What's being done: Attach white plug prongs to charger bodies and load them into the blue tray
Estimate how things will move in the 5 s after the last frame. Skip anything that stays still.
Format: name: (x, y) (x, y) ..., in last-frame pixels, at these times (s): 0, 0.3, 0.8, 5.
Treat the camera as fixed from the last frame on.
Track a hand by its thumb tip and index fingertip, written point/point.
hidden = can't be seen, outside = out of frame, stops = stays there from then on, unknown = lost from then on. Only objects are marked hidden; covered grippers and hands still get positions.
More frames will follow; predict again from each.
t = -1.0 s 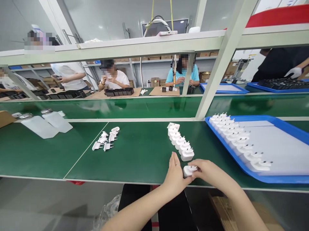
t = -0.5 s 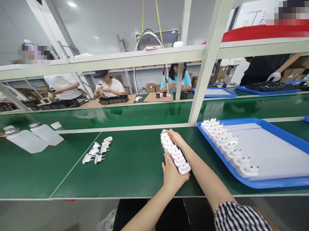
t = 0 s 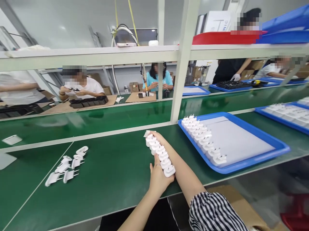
white assembled charger: (169, 171) (181, 167) (278, 190) hidden
row of white chargers: (159, 153) (170, 144) (258, 151) (231, 166)
left hand: (173, 174)/(158, 151) (184, 169)/(167, 143) (287, 201)/(246, 148) (239, 197)/(208, 149)
right hand: (150, 131)/(152, 136) (160, 119)/(159, 123) (239, 112)/(234, 120) (243, 208)/(226, 147)

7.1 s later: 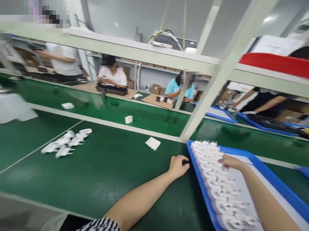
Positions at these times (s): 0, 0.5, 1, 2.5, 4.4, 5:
white charger body: (128, 119) (131, 119) (103, 168) (99, 179) (171, 159) (171, 159)
white charger body: (68, 105) (68, 105) (68, 105) (68, 105) (120, 115) (121, 171)
white plug prong cap: hidden hidden hidden (113, 170) (171, 156) (171, 156)
left hand: (188, 165)/(188, 162) (138, 121)/(134, 116) (119, 167)/(122, 156) (103, 184)/(108, 163) (122, 118)/(122, 114) (113, 172)/(118, 153)

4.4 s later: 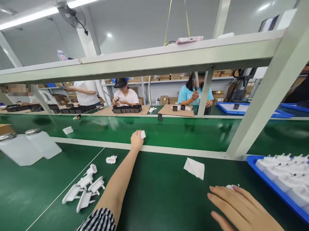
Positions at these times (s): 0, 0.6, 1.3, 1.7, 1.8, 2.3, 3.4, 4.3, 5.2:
white charger body: (142, 134) outside outside outside outside outside outside hidden (248, 210)
white plug prong cap: hidden hidden (158, 219) (186, 219) (184, 213) (174, 218) (176, 227) hidden hidden
left hand: (144, 137)/(144, 132) (156, 230)/(155, 193) outside/(154, 212) (162, 224)/(167, 218) (163, 222)/(162, 205) outside/(173, 210) outside/(178, 228) unknown

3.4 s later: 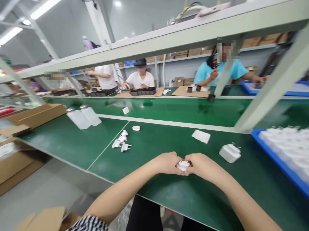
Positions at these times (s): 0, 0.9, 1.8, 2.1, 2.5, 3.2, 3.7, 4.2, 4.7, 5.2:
white charger body: (183, 169) hidden (240, 161) stops
white charger body: (126, 110) (126, 110) (126, 110) (126, 110) (150, 111) (176, 150) (175, 152) (175, 154) (175, 166) (193, 163)
white plug prong cap: hidden hidden (180, 152) (193, 144) (188, 148) (185, 151) (181, 151) (182, 155) (184, 155) (194, 156)
right hand: (192, 172)/(190, 172) (231, 142)/(225, 142) (180, 155)/(179, 147) (191, 145)/(192, 145) (188, 148)/(186, 147) (187, 151)/(183, 150) (183, 153)/(180, 149) (185, 156)/(186, 159) (185, 157)/(185, 159) (192, 151)/(189, 143)

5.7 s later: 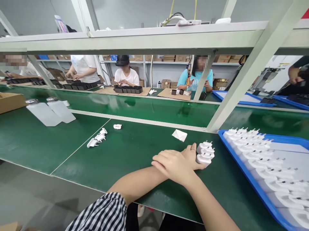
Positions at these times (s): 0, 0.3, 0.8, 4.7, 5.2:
white charger body: (66, 103) (66, 103) (66, 103) (66, 103) (110, 108)
left hand: (208, 167)/(196, 142) (218, 170)/(201, 140) (124, 140)/(119, 131) (164, 146)/(165, 147) (119, 111)/(117, 107)

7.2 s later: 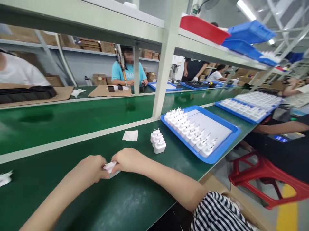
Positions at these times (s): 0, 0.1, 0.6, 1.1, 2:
white charger body: (112, 171) (112, 170) (115, 168) (131, 191) (162, 168)
white plug prong cap: (110, 166) (110, 164) (112, 163) (129, 184) (163, 161)
left hand: (107, 172)/(103, 175) (107, 171)/(104, 175) (109, 173)/(101, 179) (130, 182)/(127, 184) (72, 192)/(44, 174)
right hand: (110, 172)/(115, 168) (109, 173)/(115, 168) (112, 170)/(115, 167) (130, 182)/(130, 178) (115, 219)/(105, 220)

